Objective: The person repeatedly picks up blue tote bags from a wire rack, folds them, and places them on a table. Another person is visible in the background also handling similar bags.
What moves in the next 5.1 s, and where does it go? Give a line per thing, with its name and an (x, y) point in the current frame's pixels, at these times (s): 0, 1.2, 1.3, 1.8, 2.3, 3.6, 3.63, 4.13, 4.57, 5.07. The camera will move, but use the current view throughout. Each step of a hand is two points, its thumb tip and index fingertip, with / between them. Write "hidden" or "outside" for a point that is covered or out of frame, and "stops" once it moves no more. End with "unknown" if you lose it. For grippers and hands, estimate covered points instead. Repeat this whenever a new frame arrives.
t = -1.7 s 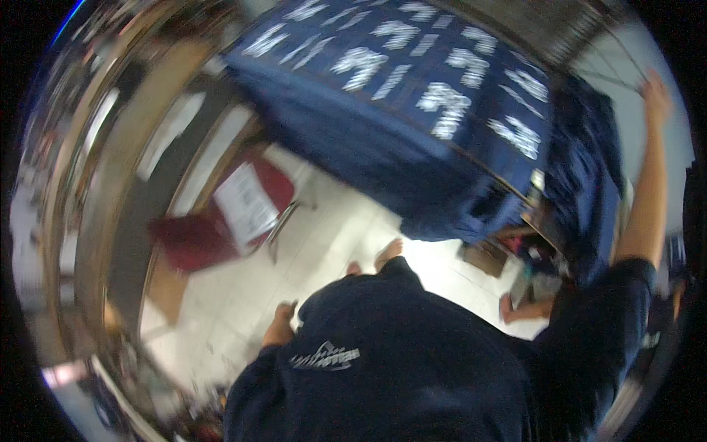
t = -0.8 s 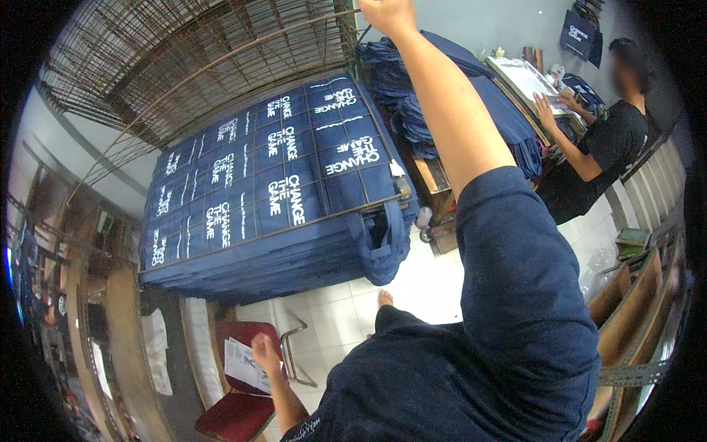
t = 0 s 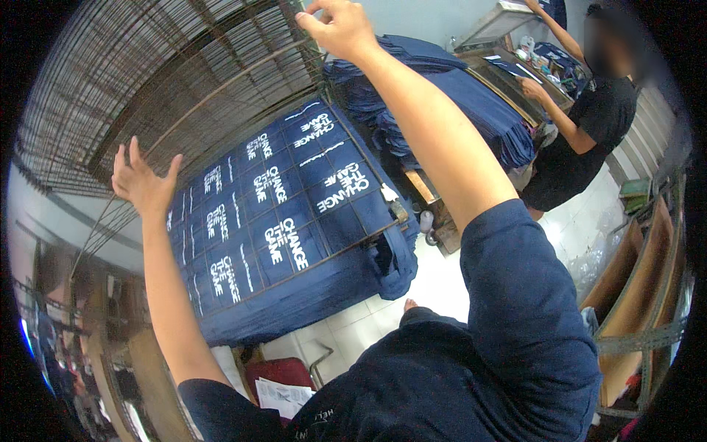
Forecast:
navy printed tote bag: (510, 69) (463, 107) (478, 103) (374, 91) (144, 256) (163, 230) (164, 229) (165, 224) (166, 219) (170, 216)
left hand: (175, 152)/(134, 135) (157, 122)/(118, 98) (164, 117)/(126, 93) (128, 132)/(97, 94) (90, 211)/(60, 187) (87, 212)/(56, 197) (87, 212)/(56, 196) (88, 209)/(56, 194) stops
right hand: (300, 14)/(311, 18) (493, 116)/(502, 121) (509, 105)/(524, 110) (409, 71)/(387, 55) (150, 171)/(147, 170) (203, 200)/(203, 197) (204, 200)/(205, 197) (198, 191)/(197, 188) (198, 191)/(199, 187) (201, 192)/(203, 187)

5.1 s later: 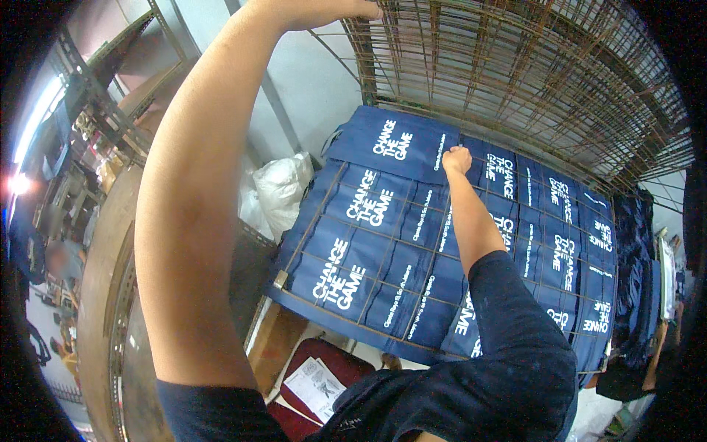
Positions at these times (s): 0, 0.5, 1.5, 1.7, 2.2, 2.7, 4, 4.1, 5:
navy printed tote bag: (395, 143) (396, 144) (413, 147) stops
left hand: (360, 8)/outside (356, 10)/outside outside unknown
right hand: (447, 153)/(451, 149) (454, 147)/(458, 143) (618, 394)/(619, 395) outside (537, 403)/(542, 401) (539, 406)/(541, 405) (643, 342)/(642, 340) (643, 336)/(643, 335) unknown

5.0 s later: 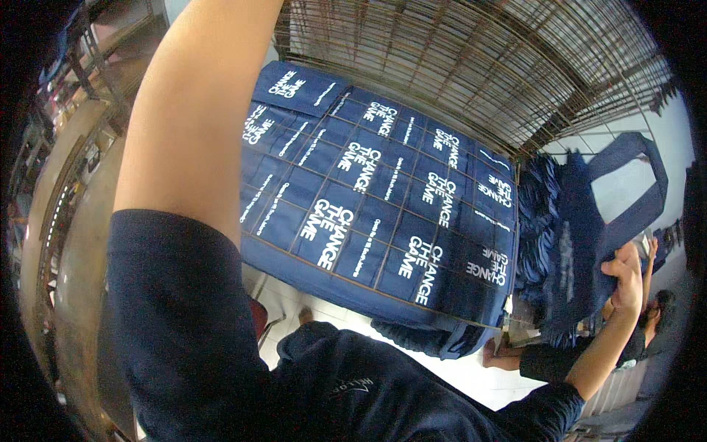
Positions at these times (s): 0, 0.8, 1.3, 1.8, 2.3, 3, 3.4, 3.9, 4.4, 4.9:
navy printed tote bag: (591, 238) (353, 109) (374, 111) (372, 110) (376, 112) stops
navy printed tote bag: hidden hidden hidden hidden hidden hidden (606, 287) (606, 287) (577, 282) (603, 280)
left hand: outside outside outside outside outside outside outside outside outside (459, 4)/outside
right hand: (613, 269)/(616, 254) (444, 144)/(444, 136) (426, 141)/(430, 140) (424, 139)/(427, 138) (424, 144)/(429, 152) (516, 248)/(530, 251) (536, 320)/(538, 322) (555, 324)/(544, 317) (570, 319)/(554, 315) (602, 274)/(603, 273)

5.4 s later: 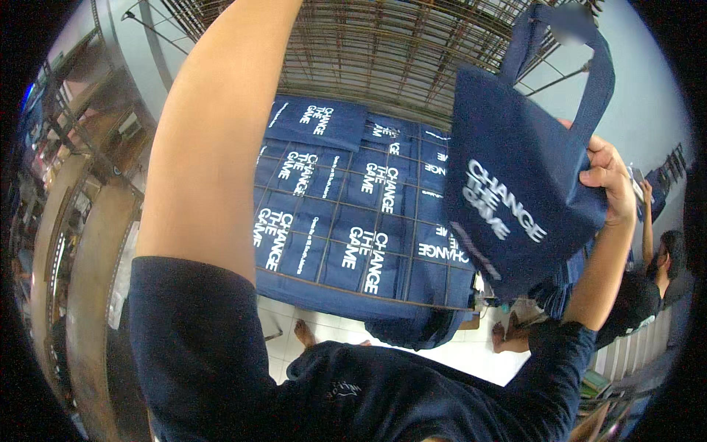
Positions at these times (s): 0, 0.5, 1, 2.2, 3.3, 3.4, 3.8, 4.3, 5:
navy printed tote bag: (517, 186) (390, 132) (383, 134) stops
left hand: outside outside outside (338, 1)/outside outside outside outside outside outside
right hand: (581, 184)/(553, 127) (448, 159)/(451, 149) (426, 153)/(432, 147) (428, 148)/(433, 151) (450, 380)/(451, 380) (419, 394)/(421, 394) (463, 350)/(469, 349) (420, 356)/(425, 354) (429, 347)/(433, 344)

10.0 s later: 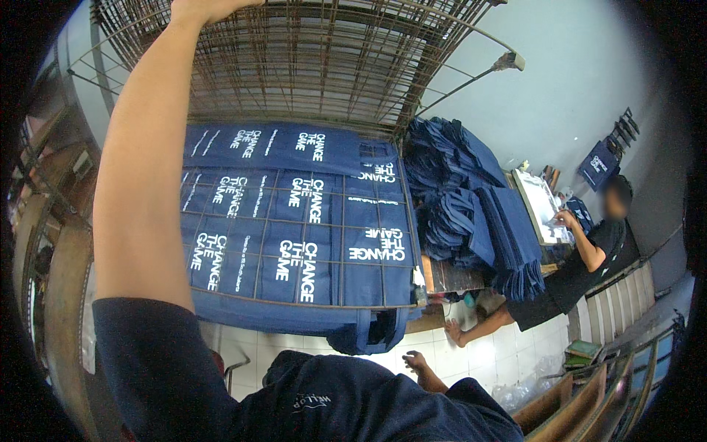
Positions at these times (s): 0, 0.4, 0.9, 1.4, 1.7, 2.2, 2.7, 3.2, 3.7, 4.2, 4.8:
left hand: (258, 2)/(207, 2) (261, 1)/(208, 2) (263, 0)/(209, 1) (261, 3)/(208, 7) (259, 5)/(204, 9) (260, 4)/(205, 6) (259, 4)/(204, 8) (256, 3)/(209, 8) outside outside outside
right hand: (400, 356)/(406, 353) (401, 354)/(406, 351) (401, 357)/(407, 355) (404, 358)/(409, 355) (402, 354)/(408, 351) (402, 357)/(407, 354) (400, 355)/(406, 353) (409, 356)/(414, 354) (516, 306)/(496, 290) (546, 418)/(524, 396) (549, 411)/outside

